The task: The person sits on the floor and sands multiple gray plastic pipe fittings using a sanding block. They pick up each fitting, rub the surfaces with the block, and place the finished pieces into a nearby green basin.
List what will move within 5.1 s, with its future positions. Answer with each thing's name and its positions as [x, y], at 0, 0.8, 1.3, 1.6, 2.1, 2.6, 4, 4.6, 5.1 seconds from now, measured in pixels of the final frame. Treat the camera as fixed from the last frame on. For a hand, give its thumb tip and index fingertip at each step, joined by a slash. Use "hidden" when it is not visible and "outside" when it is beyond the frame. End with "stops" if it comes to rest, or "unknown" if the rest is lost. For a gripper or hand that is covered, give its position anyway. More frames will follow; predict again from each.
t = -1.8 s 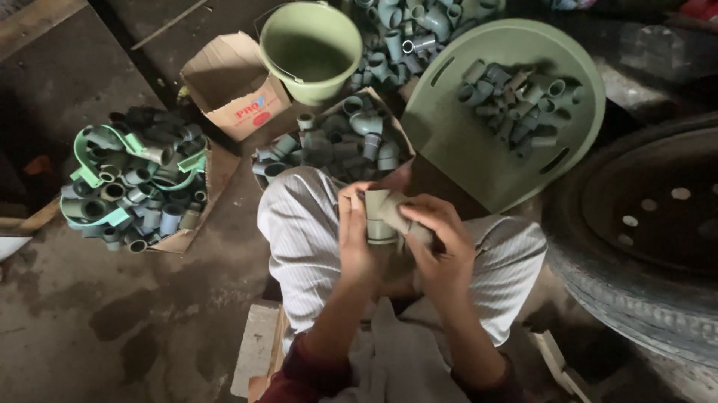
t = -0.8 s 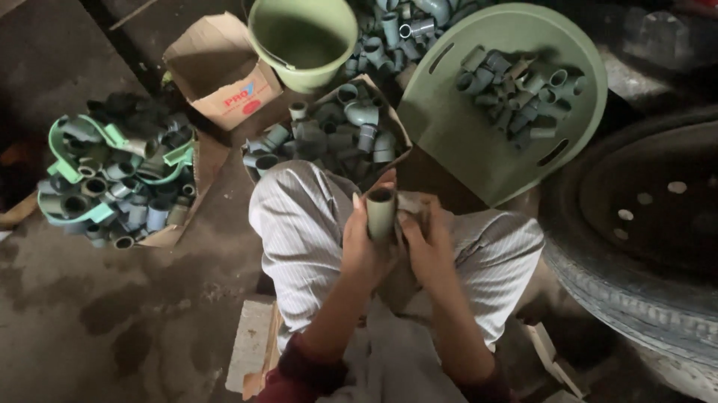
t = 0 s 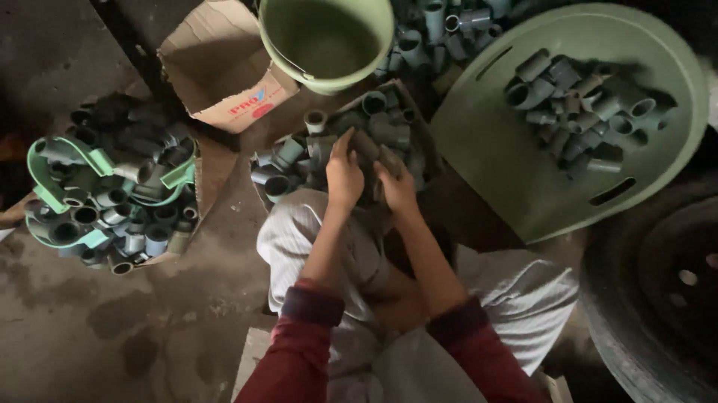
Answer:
beige sanding sheet: [387, 170] [479, 190] [501, 152] [511, 170] [538, 273] outside [423, 370] outside outside
large gray elbow fitting: [531, 94] [531, 94] [534, 95] [523, 119] [530, 276] outside [401, 368] [394, 381] [408, 393]
left hand: [351, 154]/[351, 132] [442, 155]/[450, 137] [517, 117]/[521, 111] [509, 126]/[500, 122] [523, 302]/[490, 269] outside/[382, 359] [360, 375]/[361, 319] [361, 372]/[373, 312] [361, 335]/[412, 333]
right hand: [360, 157]/[386, 153] [527, 163]/[510, 156] [516, 115]/[511, 127] [534, 137]/[517, 149] [529, 270]/[547, 238] outside [442, 381]/[446, 384] outside/[418, 388] outside/[420, 400]

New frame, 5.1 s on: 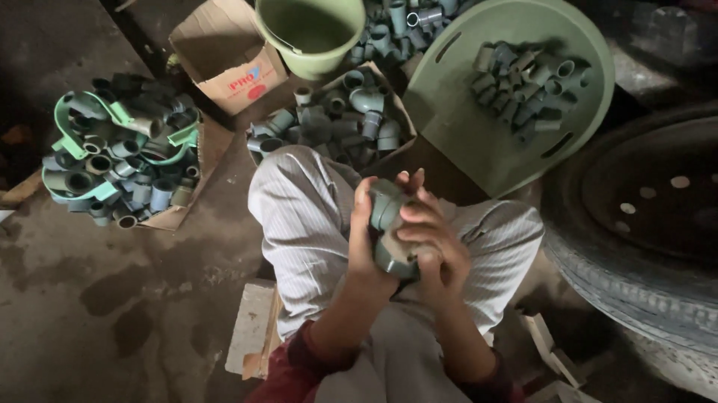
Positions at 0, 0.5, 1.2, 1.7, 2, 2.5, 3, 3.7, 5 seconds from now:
beige sanding sheet: [399, 244] [432, 218] [473, 193] [423, 206] [416, 239] [452, 236] [430, 231] [430, 230] [431, 219]
large gray elbow fitting: [389, 224] [413, 262] [441, 234] [404, 224] [399, 220] [390, 211] [410, 207] [405, 206] [378, 220]
left hand: [349, 189]/[388, 174] [386, 214]/[396, 209] [449, 266]/[454, 185] [408, 222]/[403, 163] [373, 210]/[423, 166] [359, 215]/[378, 162] [393, 211]/[403, 160] [396, 197]/[394, 175] [330, 211]/[360, 164]
right hand: [426, 256]/[400, 236] [457, 234]/[444, 227] [487, 195]/[477, 188] [434, 217]/[427, 190] [426, 248]/[414, 242] [452, 248]/[460, 228] [457, 220]/[434, 219] [442, 227]/[421, 222] [455, 202]/[445, 196]

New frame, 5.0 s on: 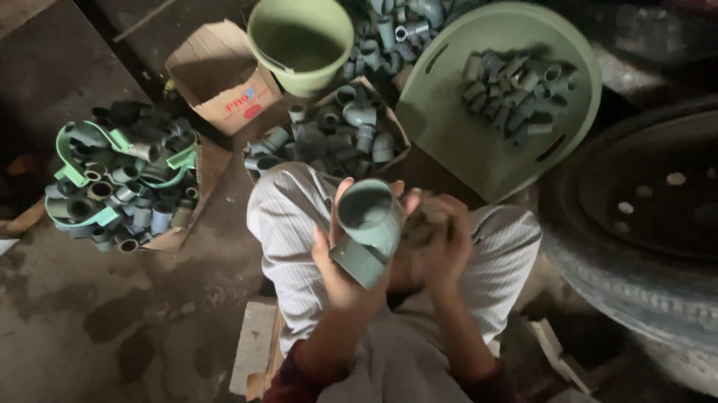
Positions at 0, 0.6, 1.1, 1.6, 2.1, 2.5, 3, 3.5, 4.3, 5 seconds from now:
beige sanding sheet: [422, 226] [417, 224] [414, 182] [409, 254] [399, 223] [384, 257] [420, 216] [384, 214] [402, 221] [373, 231]
large gray elbow fitting: [368, 229] [390, 223] [397, 230] [376, 248] [380, 253] [364, 227] [376, 258] [387, 268] [374, 263] [370, 268]
left hand: [320, 223]/[348, 175] [356, 225]/[368, 196] [369, 235]/[374, 202] [348, 244]/[344, 232] [354, 235]/[366, 223] [343, 221]/[361, 214] [336, 229]/[362, 232] [348, 244]/[373, 245] [333, 240]/[364, 246] [337, 234]/[360, 237]
right hand: [444, 209]/[434, 203] [419, 224]/[411, 225] [432, 196]/[416, 189] [418, 244]/[409, 223] [414, 235]/[393, 244] [396, 273]/[377, 265] [426, 212]/[411, 208] [412, 218]/[390, 210] [415, 231]/[403, 218] [402, 241]/[371, 242]

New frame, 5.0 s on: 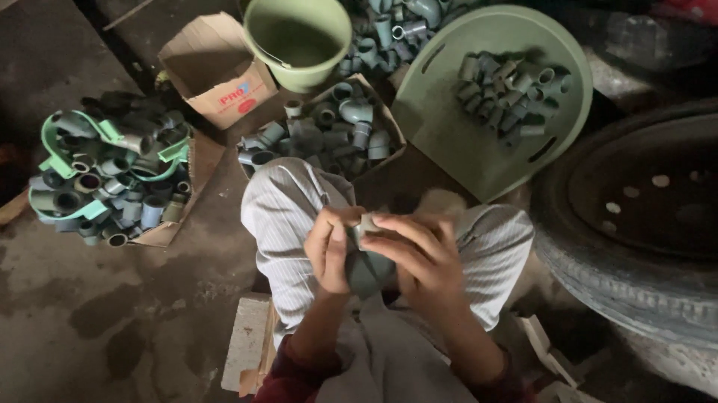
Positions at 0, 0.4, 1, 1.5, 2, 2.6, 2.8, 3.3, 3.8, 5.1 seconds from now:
beige sanding sheet: [372, 227] [408, 229] [391, 252] [403, 264] [420, 244] [418, 253] [469, 209] [419, 205] [424, 245] [408, 264]
large gray elbow fitting: [369, 264] [372, 259] [358, 254] [364, 256] [359, 252] [376, 219] [407, 215] [381, 199] [392, 210] [401, 203]
left hand: [337, 230]/[360, 234] [330, 232]/[356, 238] [316, 232]/[334, 238] [324, 234]/[344, 240] [322, 223]/[337, 228] [345, 216]/[366, 201] [394, 238]/[377, 205] [384, 224]/[376, 214] [392, 235]/[379, 226] [390, 196]/[388, 164]
right hand: [402, 238]/[371, 238] [408, 240]/[404, 220] [385, 242]/[378, 231] [395, 265]/[391, 247] [414, 243]/[408, 230] [424, 248]/[412, 244] [472, 217]/[475, 201] [429, 210]/[422, 190] [425, 209]/[421, 193] [419, 263]/[414, 266]

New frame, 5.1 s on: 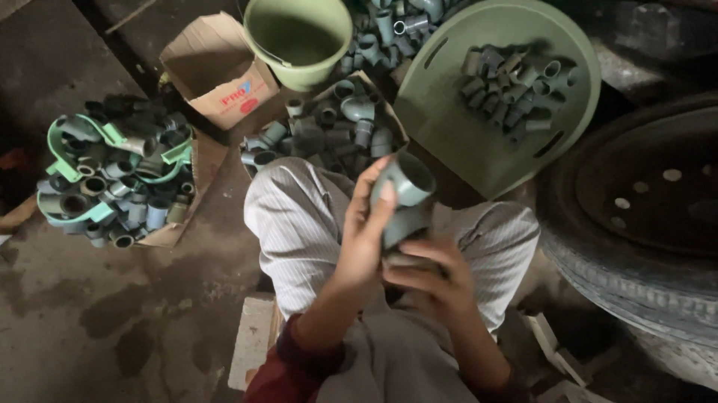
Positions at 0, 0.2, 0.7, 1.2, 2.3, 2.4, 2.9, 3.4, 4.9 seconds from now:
beige sanding sheet: [409, 263] [494, 257] [430, 237] [410, 247] [462, 208] [447, 205] [424, 221] [386, 218] [511, 121]
large gray elbow fitting: [403, 201] [400, 202] [394, 208] [392, 217] [389, 251] [396, 229] [392, 216] [360, 195] [387, 109]
left hand: [391, 194]/[390, 162] [387, 196]/[388, 158] [372, 204]/[376, 171] [345, 213]/[384, 190] [357, 245]/[391, 208] [372, 243]/[386, 199] [361, 212]/[370, 194] [346, 184]/[332, 168] [467, 99]/[469, 90]
right hand: [421, 262]/[416, 265] [422, 255]/[420, 252] [446, 222]/[436, 210] [415, 248]/[416, 236] [455, 182]/[455, 165] [445, 190]/[447, 172] [430, 217]/[423, 213] [379, 203]/[390, 196] [540, 93]/[529, 105]

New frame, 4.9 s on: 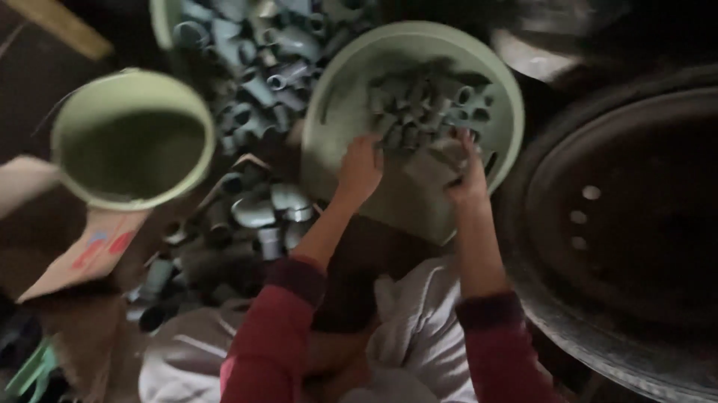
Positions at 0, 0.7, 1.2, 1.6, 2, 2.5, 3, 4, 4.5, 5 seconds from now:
beige sanding sheet: [438, 166] [474, 120] [472, 278] outside outside outside outside outside outside outside
gray-green tee fitting: [449, 94] [450, 106] [399, 323] outside outside outside outside outside outside outside
left hand: [381, 153]/[381, 139] [428, 119]/[432, 91] [394, 376]/[381, 287] outside outside outside outside outside outside outside
right hand: [459, 134]/[451, 138] [460, 120]/[471, 109] [456, 291]/[464, 253] outside outside outside outside outside [373, 343]/[375, 314] outside

